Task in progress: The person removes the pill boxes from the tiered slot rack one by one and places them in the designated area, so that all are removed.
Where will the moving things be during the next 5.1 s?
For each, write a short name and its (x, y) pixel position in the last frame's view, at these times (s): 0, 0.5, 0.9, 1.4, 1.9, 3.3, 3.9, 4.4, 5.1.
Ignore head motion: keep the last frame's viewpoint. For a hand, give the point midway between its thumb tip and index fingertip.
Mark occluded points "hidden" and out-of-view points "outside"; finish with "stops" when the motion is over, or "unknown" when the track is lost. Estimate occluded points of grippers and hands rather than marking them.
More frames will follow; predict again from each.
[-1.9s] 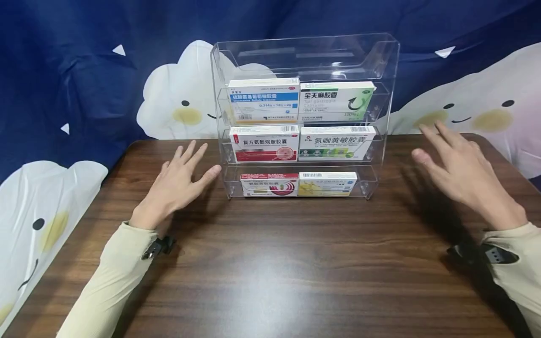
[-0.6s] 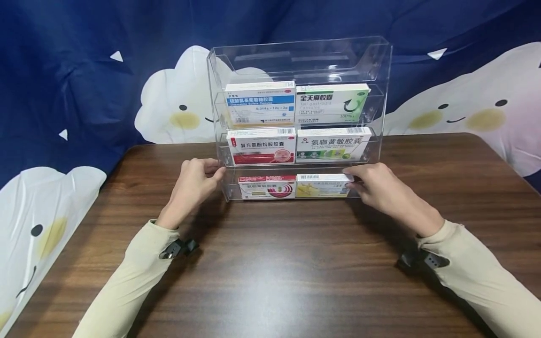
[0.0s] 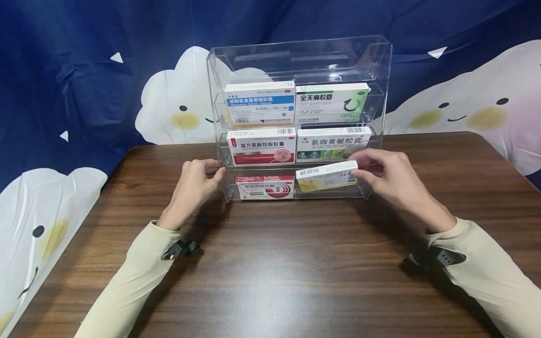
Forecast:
yellow and white pill box: (327, 177) (333, 172) (330, 198) (329, 213) (324, 213) stops
right hand: (356, 168) (366, 164) (361, 187) (357, 203) (352, 200) (338, 220) (313, 190) (293, 181) (300, 178)

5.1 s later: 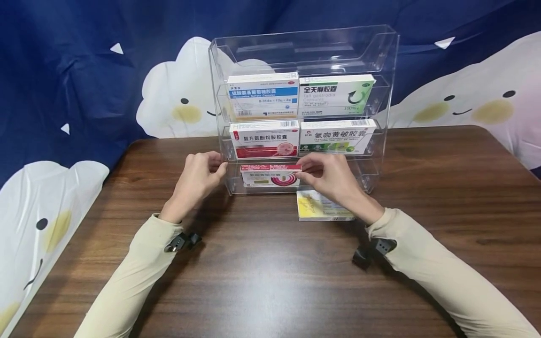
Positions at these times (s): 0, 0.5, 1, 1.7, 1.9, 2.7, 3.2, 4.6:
white pill box with magenta rings: (271, 177) (274, 173) (268, 184) (268, 209) (269, 208) (268, 211) (269, 208) (270, 205)
right hand: (303, 172) (308, 168) (302, 178) (299, 198) (299, 198) (279, 220) (280, 217) (370, 121)

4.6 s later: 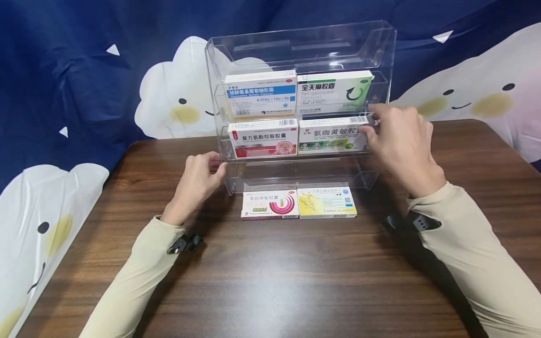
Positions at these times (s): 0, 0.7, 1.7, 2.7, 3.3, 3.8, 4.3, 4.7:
white pill box with green cartoon strip: (336, 135) (341, 126) (353, 104) (351, 184) (347, 207) (348, 216) (345, 228) (341, 236)
right hand: (369, 118) (383, 111) (405, 97) (389, 169) (382, 194) (384, 199) (379, 210) (373, 217)

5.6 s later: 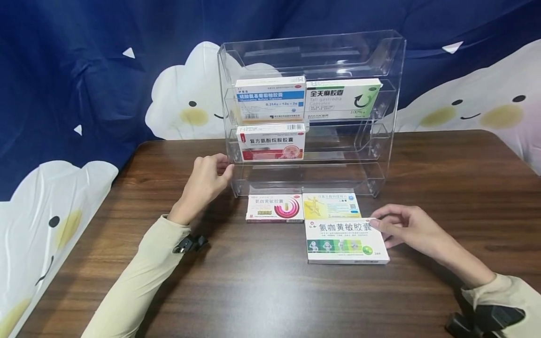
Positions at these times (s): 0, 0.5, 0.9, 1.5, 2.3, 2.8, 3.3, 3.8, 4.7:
red and white pill box: (271, 143) (271, 143) (271, 143) (271, 143) (271, 143) (271, 142) (273, 138) (283, 130) (298, 166)
right hand: (377, 222) (381, 218) (386, 203) (343, 155) (312, 141) (305, 142) (308, 138) (320, 129) (335, 164)

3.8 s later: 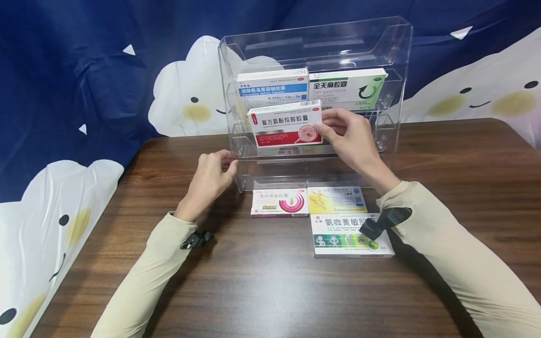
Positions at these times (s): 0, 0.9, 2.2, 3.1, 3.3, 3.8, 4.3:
red and white pill box: (286, 125) (302, 161) (277, 222) (276, 242) (276, 241) (276, 238) (277, 235)
right hand: (323, 122) (340, 158) (312, 208) (284, 254) (284, 257) (285, 250) (287, 248)

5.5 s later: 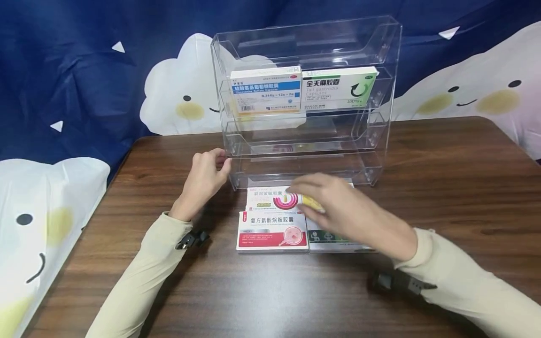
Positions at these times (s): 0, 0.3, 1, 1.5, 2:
right hand: (301, 199) (342, 135) (384, 76) (374, 70) (383, 66)

